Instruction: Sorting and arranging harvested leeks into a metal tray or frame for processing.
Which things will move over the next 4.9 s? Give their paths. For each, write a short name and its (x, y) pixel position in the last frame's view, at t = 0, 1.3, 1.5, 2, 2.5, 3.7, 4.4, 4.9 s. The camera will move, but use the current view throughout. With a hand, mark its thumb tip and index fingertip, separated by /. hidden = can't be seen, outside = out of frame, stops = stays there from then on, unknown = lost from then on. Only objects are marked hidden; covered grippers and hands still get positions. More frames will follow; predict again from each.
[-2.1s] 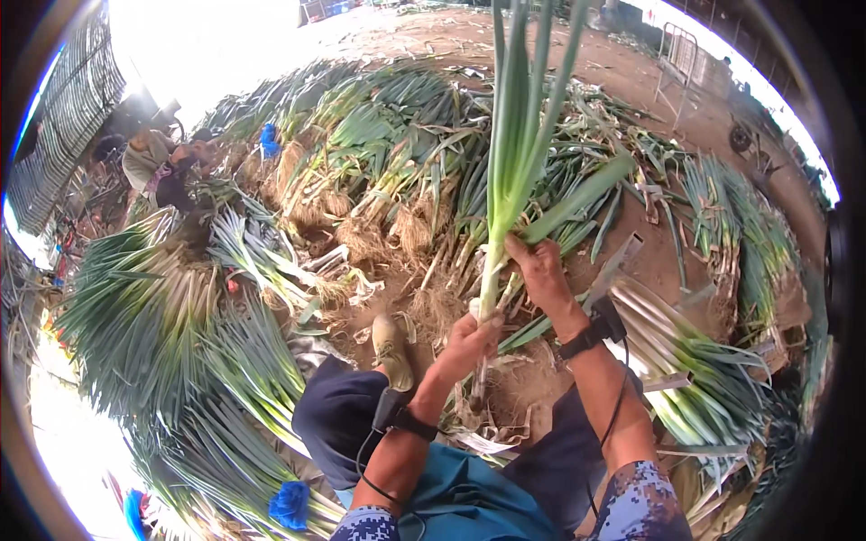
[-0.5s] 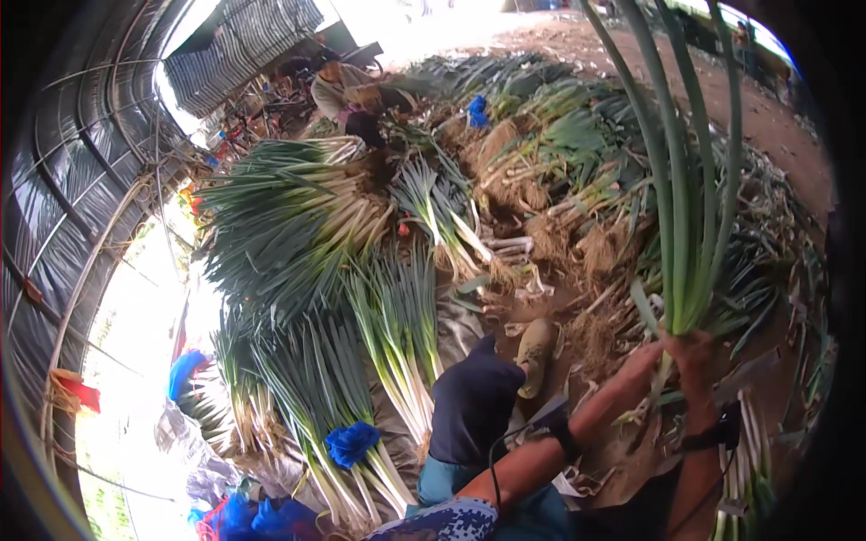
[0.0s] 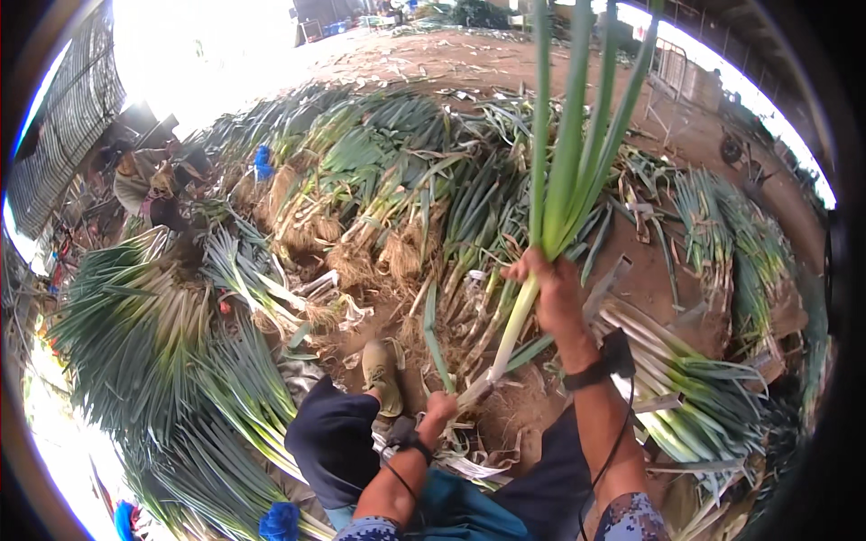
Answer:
large leek with long white stalk: (537, 270) (620, 245) (619, 245) (643, 246) (617, 253) (634, 266) (621, 265) (641, 270)
outer leek leaf: (436, 349) (438, 360) (469, 360) stops
left hand: (460, 390)/(449, 395) (449, 422)/(438, 410) (487, 378)/(472, 353) (445, 405)/(443, 392) (512, 384)/(506, 371) (525, 391)/(537, 396) (516, 387)/(530, 391) (494, 412)/(502, 419)
right hand: (532, 247)/(526, 260) (616, 218)/(613, 233) (614, 224)/(610, 234) (638, 231)/(636, 235) (611, 227)/(611, 231) (626, 239)/(624, 259) (613, 235)/(611, 252) (645, 230)/(644, 241)

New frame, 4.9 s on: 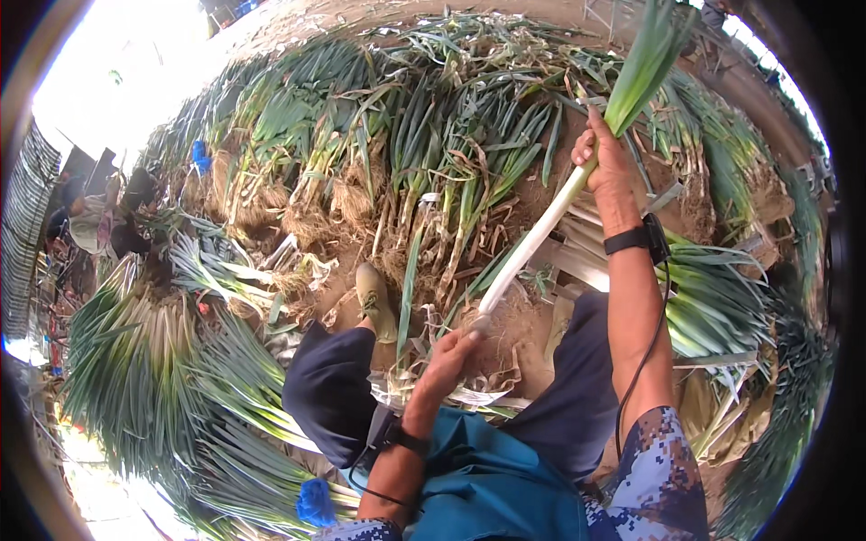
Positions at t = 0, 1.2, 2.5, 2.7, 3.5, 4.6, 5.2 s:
large leek with long white stalk: (595, 151) (674, 132) (674, 244) (664, 248) (673, 242) (739, 222) (702, 440)
left hand: (474, 334)/(484, 339) (536, 304)/(522, 285) (567, 193)/(567, 183) (592, 225)/(599, 210) (620, 252)/(615, 223) (602, 242)/(596, 231) (604, 243)/(603, 224)
right hand: (591, 110)/(593, 123) (726, 224)/(744, 202) (678, 240)/(677, 232) (661, 244)/(662, 236) (678, 246)/(677, 234) (757, 248)/(754, 227) (712, 467)/(714, 466)

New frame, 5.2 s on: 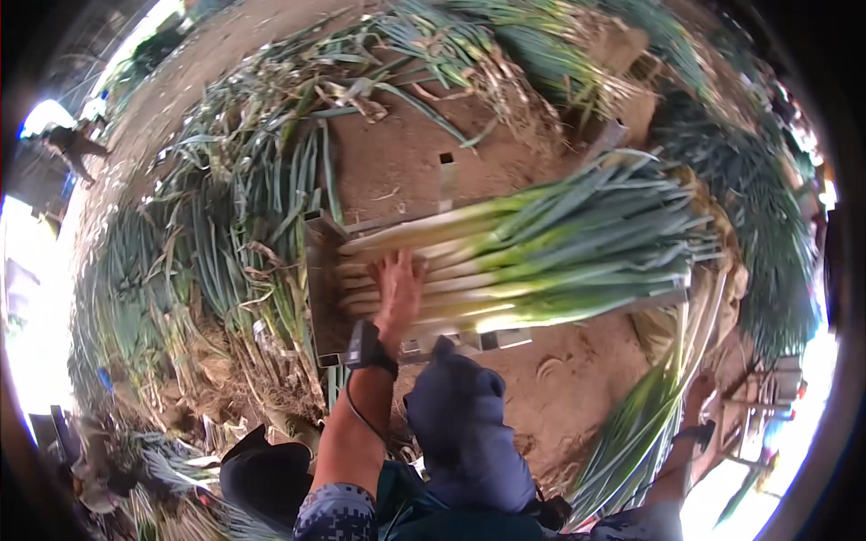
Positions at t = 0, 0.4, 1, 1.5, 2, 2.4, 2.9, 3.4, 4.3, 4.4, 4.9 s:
peeled leek: hidden hidden (497, 238) (497, 238) (487, 238) (495, 239) (492, 231) (487, 229) (471, 215) (465, 210) (446, 217)
left hand: (423, 265)/(410, 247) (429, 269)/(415, 252) (432, 268)/(415, 250) (430, 266)/(415, 251) (427, 270)/(412, 250) (426, 276)/(409, 254) (419, 277)/(398, 267) (400, 246)/(382, 266) (409, 253)/(383, 261) (411, 255)/(382, 262) (409, 266)/(390, 261)
right hand: (706, 361)/(708, 356) (695, 274)/(697, 258) (531, 265)/(532, 255) (517, 235)/(518, 224) (506, 251)/(507, 228) (505, 253)/(509, 226) (501, 238)/(504, 223) (502, 240)/(506, 230) (478, 224)/(478, 213) (476, 215)/(477, 201) (384, 242)/(379, 237)

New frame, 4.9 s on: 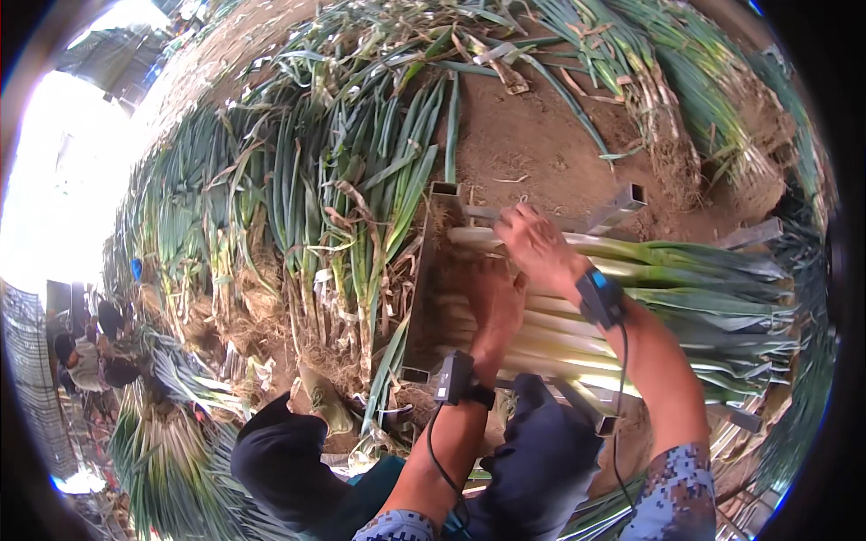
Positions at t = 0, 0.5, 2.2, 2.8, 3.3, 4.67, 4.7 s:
pair of peeled leeks: hidden hidden (283, 492) (283, 492) (286, 479) (249, 536) (240, 533)
left hand: (523, 276)/(503, 262) (529, 277)/(514, 264) (431, 378)/(426, 362) (348, 497)/(353, 499) (358, 484)/(357, 487) outside outside
right hand: (509, 241)/(506, 235) (499, 234)/(508, 228) (605, 234)/(593, 207) (336, 361)/(328, 346) (353, 393)/(354, 381) (234, 498)/(236, 484) (225, 494)/(228, 481)

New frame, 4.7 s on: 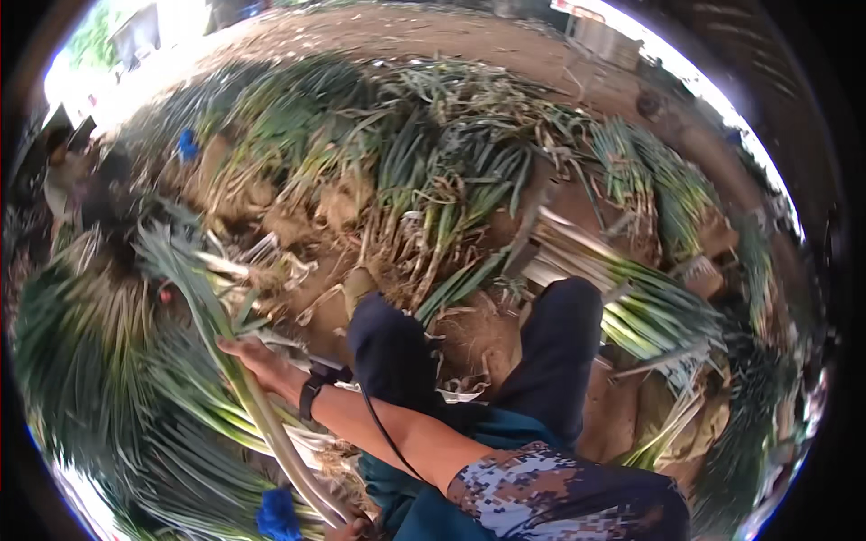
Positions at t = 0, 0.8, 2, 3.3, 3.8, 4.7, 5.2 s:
pair of peeled leeks: (244, 376) (689, 236) (644, 240) (616, 255) (620, 265) (603, 271) (603, 271)
left hand: (363, 512)/(374, 516) (603, 205)/(602, 217) (587, 262)/(587, 256) (570, 254)/(572, 239) (564, 255)/(566, 244) stops
right hand: (239, 329)/(238, 326) (720, 255)/(714, 254) (639, 253)/(644, 238) (596, 270)/(597, 257) (614, 272)/(619, 272) (612, 282)/(618, 269) (600, 302)/(605, 278)

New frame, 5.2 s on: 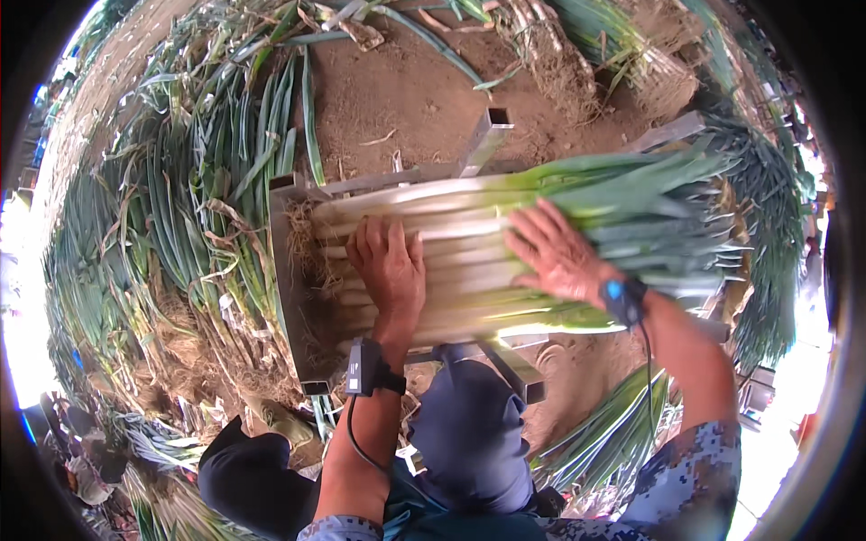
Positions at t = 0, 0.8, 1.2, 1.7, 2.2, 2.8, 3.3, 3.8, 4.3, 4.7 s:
left hand: (422, 235)/(399, 218) (433, 256)/(397, 223) (414, 247)/(394, 229) (409, 257)/(395, 245) (409, 253)/(397, 234) (415, 243)/(407, 227) (173, 443)/(170, 438) (359, 496)/(363, 495) (358, 504)/(363, 506) (371, 502)/(372, 501)
right hand: (516, 282)/(509, 233) (512, 259)/(517, 212) (508, 259)/(517, 213) (508, 251)/(512, 227) (499, 238)/(508, 228) (534, 231)/(543, 210) (547, 191)/(549, 170) unknown

